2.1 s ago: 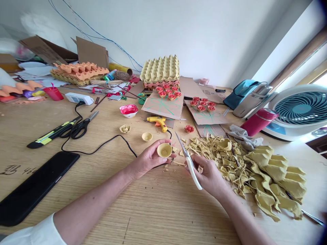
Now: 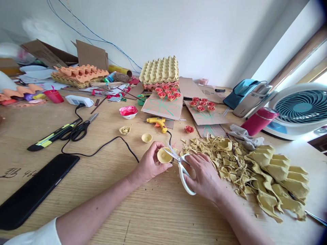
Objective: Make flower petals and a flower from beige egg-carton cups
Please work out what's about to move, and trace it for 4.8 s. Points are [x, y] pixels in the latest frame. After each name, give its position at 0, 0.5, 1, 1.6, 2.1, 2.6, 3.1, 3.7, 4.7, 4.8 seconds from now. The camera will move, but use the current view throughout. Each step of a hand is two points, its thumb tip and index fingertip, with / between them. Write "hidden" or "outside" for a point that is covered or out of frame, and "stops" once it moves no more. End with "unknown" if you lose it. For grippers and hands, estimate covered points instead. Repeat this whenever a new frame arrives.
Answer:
white-handled scissors: [180, 163] [180, 164] [183, 164] [184, 163] [186, 161] [197, 149] [193, 152] [188, 154] [192, 156] [194, 155]
beige egg-carton cup: [165, 156] [167, 159] [167, 158] [168, 157] [168, 158] [172, 162] [175, 169] [175, 174] [175, 172] [175, 170]
left hand: [172, 166]/[165, 150] [174, 170]/[168, 154] [173, 168]/[169, 152] [171, 167]/[175, 152] [171, 167]/[174, 152] [167, 157]/[176, 154] [174, 162]/[177, 162] [171, 164]/[172, 168] [169, 158]/[170, 163] [173, 161]/[176, 161]
right hand: [182, 171]/[186, 170] [182, 172]/[187, 171] [185, 172]/[192, 174] [186, 171]/[192, 171] [187, 167]/[194, 169] [185, 166]/[185, 155] [181, 170]/[182, 158] [177, 174]/[179, 161] [179, 174]/[182, 165] [180, 172]/[184, 165]

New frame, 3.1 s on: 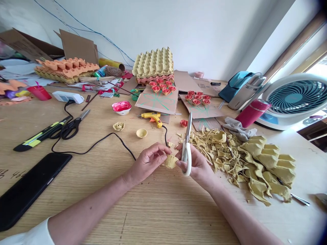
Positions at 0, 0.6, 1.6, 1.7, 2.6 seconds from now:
left hand: [169, 156]/[171, 156] [166, 158]/[167, 162] [164, 152]/[165, 157] [168, 154]/[171, 155] [172, 166]/[172, 150]
right hand: [175, 163]/[177, 151] [172, 167]/[174, 154] [174, 167]/[177, 158] [175, 165]/[179, 158] [174, 162]/[178, 155]

